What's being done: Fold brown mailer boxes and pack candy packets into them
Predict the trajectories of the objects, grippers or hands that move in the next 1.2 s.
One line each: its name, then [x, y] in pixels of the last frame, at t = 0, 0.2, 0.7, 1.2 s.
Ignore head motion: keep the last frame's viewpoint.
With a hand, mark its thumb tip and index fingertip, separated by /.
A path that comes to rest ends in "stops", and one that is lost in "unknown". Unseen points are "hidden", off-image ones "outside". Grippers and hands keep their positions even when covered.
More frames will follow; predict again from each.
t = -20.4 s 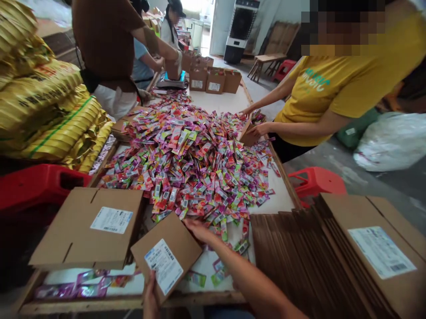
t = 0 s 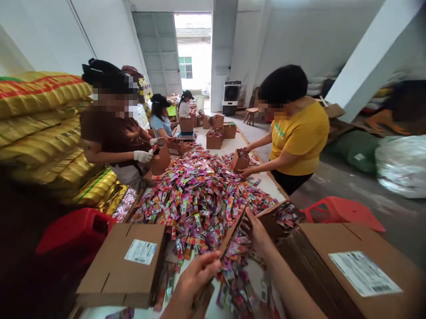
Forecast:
brown cardboard mailer box: [222, 253] [205, 270] [209, 300] [211, 300]
left hand: [208, 284]/[215, 261] [188, 295]/[180, 265] [190, 304]/[189, 295] [192, 289]/[190, 288]
right hand: [247, 210]/[239, 210] [234, 242]/[229, 238] [232, 284]/[228, 277] [232, 297]/[227, 275]

